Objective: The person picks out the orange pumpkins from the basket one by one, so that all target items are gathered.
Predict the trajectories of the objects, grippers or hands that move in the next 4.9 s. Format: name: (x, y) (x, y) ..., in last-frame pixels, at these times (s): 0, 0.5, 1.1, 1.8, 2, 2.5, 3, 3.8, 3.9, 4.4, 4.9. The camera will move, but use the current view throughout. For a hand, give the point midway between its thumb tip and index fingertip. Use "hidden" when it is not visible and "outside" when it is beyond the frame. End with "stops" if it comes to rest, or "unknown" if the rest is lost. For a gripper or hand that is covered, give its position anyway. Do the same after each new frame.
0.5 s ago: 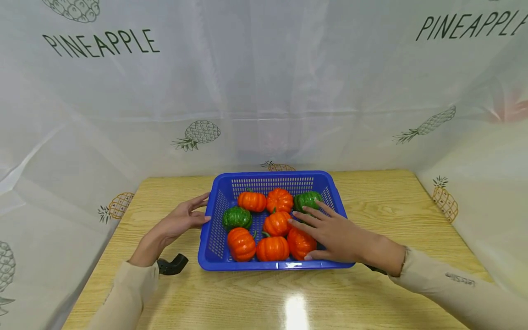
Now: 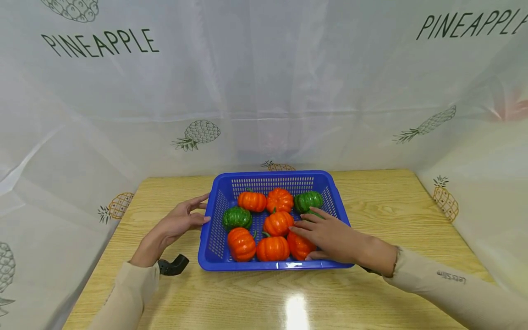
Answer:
orange toy pumpkin: (301, 243) (302, 242) (305, 229) (325, 202) (330, 197) (345, 185) (357, 183) (351, 188) stops
right hand: (299, 247) (302, 247) (309, 232) (333, 203) (338, 199) (357, 185) (367, 185) (360, 188) (359, 188) stops

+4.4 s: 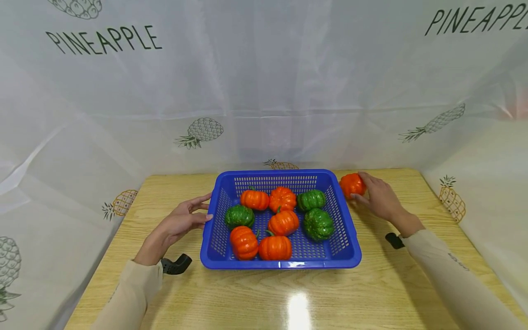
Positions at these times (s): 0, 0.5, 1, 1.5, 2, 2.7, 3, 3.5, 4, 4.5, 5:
orange toy pumpkin: (276, 248) (276, 248) (276, 248) (276, 248) (276, 248) (276, 248) (276, 248) (276, 248) (276, 248) (277, 247) (281, 234)
right hand: (361, 185) (361, 185) (361, 183) (347, 182) (309, 202) (279, 242) (277, 251) (278, 258) (276, 251) (276, 245) (285, 238)

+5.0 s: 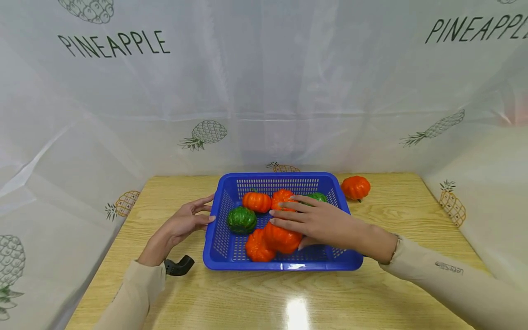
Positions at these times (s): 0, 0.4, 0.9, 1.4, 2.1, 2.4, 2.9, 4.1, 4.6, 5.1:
orange toy pumpkin: (283, 236) (294, 226) (313, 214) (336, 202) (361, 192) (370, 189) (382, 187) (387, 189) (383, 192) (382, 191)
right hand: (287, 240) (299, 228) (320, 215) (345, 202) (372, 194) (383, 190) (395, 188) (398, 190) (394, 192) (394, 189)

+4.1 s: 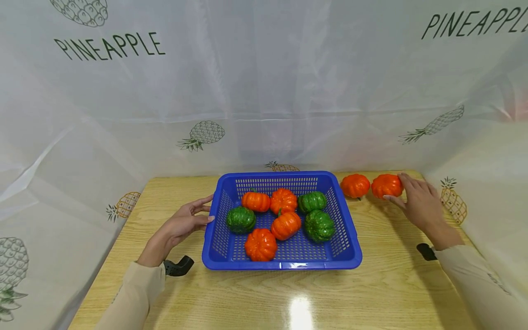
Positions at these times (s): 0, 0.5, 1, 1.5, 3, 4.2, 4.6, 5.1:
right hand: (398, 188) (394, 190) (393, 187) (394, 188) (341, 188) (284, 221) (284, 228) (286, 230)

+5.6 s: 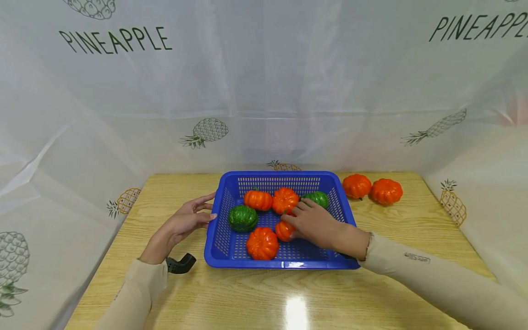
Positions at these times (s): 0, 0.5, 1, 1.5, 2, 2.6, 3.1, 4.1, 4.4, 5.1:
orange toy pumpkin: (289, 227) (296, 216) (310, 212) (323, 208) (333, 208) (360, 201) (386, 200) (416, 198) (421, 197) (425, 198)
right hand: (287, 230) (297, 221) (313, 217) (329, 212) (339, 214) (369, 210) (397, 208) (428, 206) (433, 204) (436, 198)

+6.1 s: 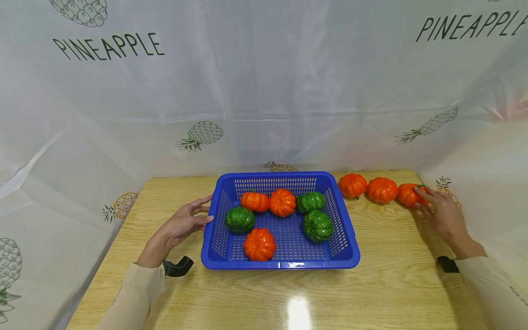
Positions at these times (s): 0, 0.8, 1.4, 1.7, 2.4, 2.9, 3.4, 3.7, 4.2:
right hand: (423, 196) (430, 201) (376, 193) (334, 205) (280, 232) (265, 242) (261, 248) (259, 247) (264, 244)

